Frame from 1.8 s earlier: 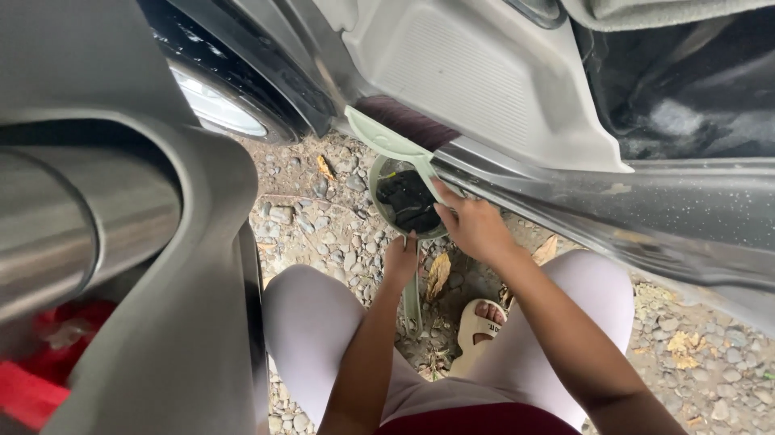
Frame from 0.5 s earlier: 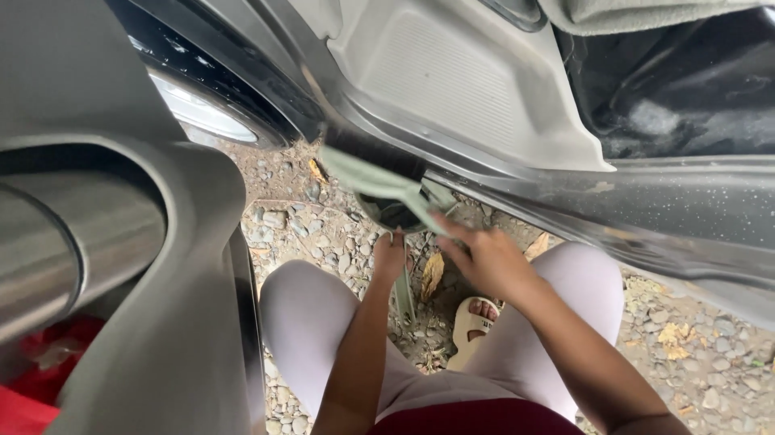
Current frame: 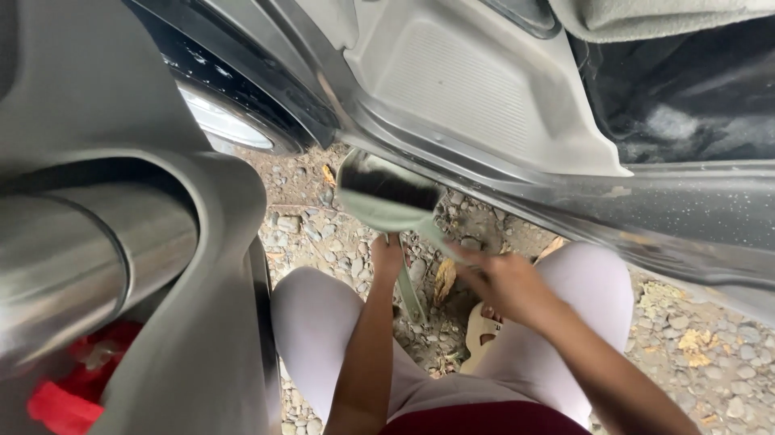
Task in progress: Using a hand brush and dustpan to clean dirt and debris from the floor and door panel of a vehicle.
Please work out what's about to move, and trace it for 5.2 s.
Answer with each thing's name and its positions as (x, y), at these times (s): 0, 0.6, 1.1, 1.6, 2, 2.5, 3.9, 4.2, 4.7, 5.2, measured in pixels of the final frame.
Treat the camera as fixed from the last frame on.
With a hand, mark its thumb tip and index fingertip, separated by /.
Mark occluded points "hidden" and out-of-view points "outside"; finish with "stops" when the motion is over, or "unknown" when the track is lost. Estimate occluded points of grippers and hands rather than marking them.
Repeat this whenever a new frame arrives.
pale green hand brush with dark bristles: (394, 205) (510, 190) (566, 211) (537, 221) (440, 168) (464, 196) (404, 178) (381, 178) (400, 166) (345, 76)
pale green dustpan with dark debris: (390, 193) (413, 209) (433, 218) (434, 217) (429, 223) (425, 227) (404, 219) (402, 219) (405, 211) (403, 208)
left hand: (392, 231)/(403, 240) (412, 235)/(414, 250) (429, 243)/(427, 259) (432, 243)/(434, 259) (425, 246)/(425, 252) (418, 248)/(415, 249) (402, 239)/(410, 251) (405, 237)/(411, 252) (402, 241)/(403, 244) (400, 242)/(402, 244)
right hand: (459, 273)/(444, 247) (563, 289)/(559, 251) (627, 317)/(620, 269) (619, 326)/(599, 274) (493, 233)/(477, 211) (505, 251)/(495, 239) (457, 227)/(444, 210) (449, 245)/(432, 221) (464, 227)/(450, 208) (419, 164)/(405, 136)

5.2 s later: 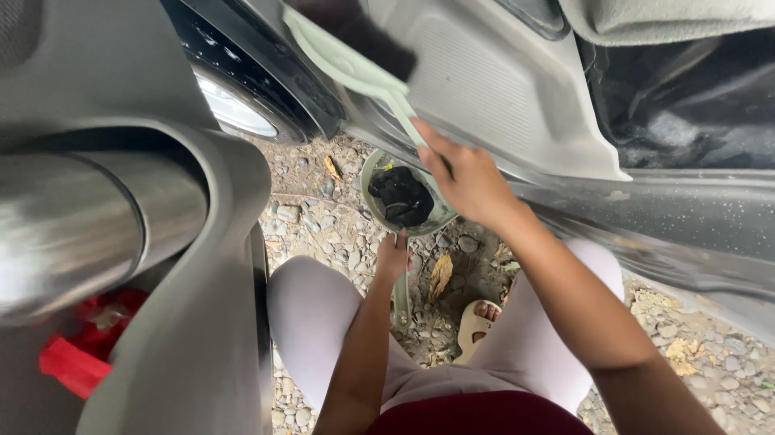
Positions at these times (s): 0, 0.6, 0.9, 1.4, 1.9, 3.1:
pale green hand brush with dark bristles: (357, 63) (422, 167) (443, 121) (437, 177) (432, 119) (469, 208)
right hand: (424, 154)/(412, 126) (468, 235)/(460, 215) (506, 217)/(499, 195) (515, 239)/(497, 219) (485, 196)/(471, 186) (564, 260)/(560, 235)

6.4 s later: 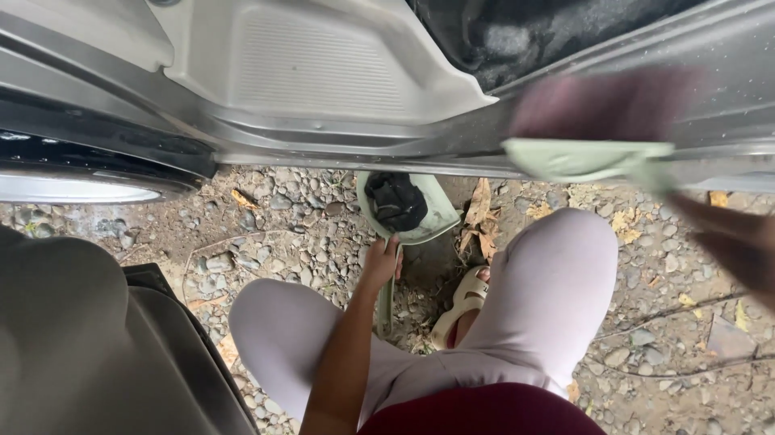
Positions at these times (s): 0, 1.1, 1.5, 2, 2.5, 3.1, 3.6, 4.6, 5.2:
pale green hand brush with dark bristles: (602, 143) (630, 100) (488, 179) (484, 139) (496, 130) (428, 142) (319, 78) (267, 112) (384, 128)
pale green dustpan with dark debris: (401, 213) (390, 212) (389, 212) (393, 209) (385, 209) (384, 206) (363, 204) (337, 208) (326, 209)
left hand: (396, 234)/(401, 260) (386, 236)/(390, 260) (389, 236)/(391, 260) (389, 231)/(393, 258) (383, 233)/(390, 256) (379, 230)/(384, 243) (366, 231)/(375, 251) (341, 235)/(362, 253) (335, 240)/(335, 246)
right hand: (653, 228)/(617, 180) (731, 214)/(712, 168) (609, 267)/(570, 208) (557, 198)/(572, 216) (576, 212)/(554, 175) (494, 228)/(477, 202) (401, 156)/(382, 132) (336, 174)/(318, 141) (450, 204)/(433, 182)

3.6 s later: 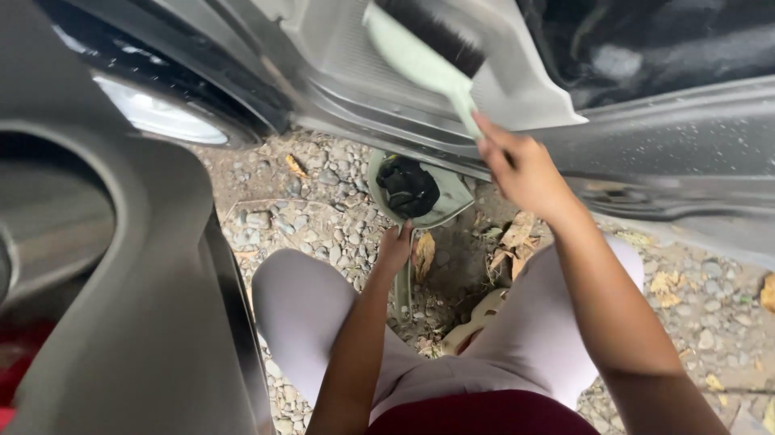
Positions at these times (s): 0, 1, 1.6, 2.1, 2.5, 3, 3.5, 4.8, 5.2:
pale green hand brush with dark bristles: (427, 56) (372, 76) (470, 119) (476, 157) (486, 173) (490, 170) (499, 168) (611, 289) (690, 268)
pale green dustpan with dark debris: (414, 195) (392, 191) (379, 190) (393, 197) (396, 197) (400, 201) (430, 219) (482, 244) (503, 256)
left hand: (411, 221)/(415, 243) (389, 218)/(404, 240) (381, 222)/(376, 229) (393, 232)/(388, 236) (396, 230)/(387, 235) (402, 232)/(391, 238) (420, 246)/(417, 259) (470, 275)/(469, 293) (485, 281)/(476, 305)
right hand: (484, 147)/(470, 121) (419, 149)/(408, 115) (516, 207)/(504, 182) (504, 256)/(496, 224) (524, 276)/(514, 245) (533, 252)/(521, 227) (556, 242)/(542, 216) outside/(671, 392) (733, 406)/(747, 371)

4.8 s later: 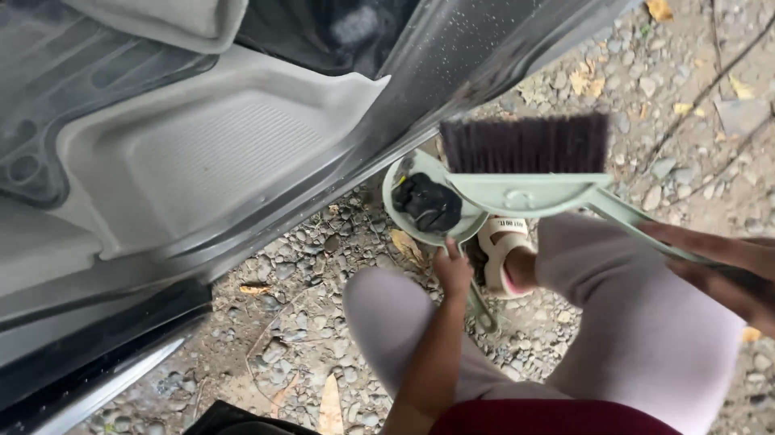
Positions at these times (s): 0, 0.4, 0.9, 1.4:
pale green hand brush with dark bristles: (535, 181) (572, 106) (534, 107) (573, 98)
pale green dustpan with dark debris: (432, 208) (455, 200) (463, 172) (478, 159)
left hand: (448, 239)/(461, 250) (462, 232)/(474, 252) (472, 195)/(483, 211) (486, 173)/(498, 202)
right hand: (688, 266)/(643, 218) (693, 182)/(678, 146) (650, 130)/(625, 105) (691, 124)/(676, 105)

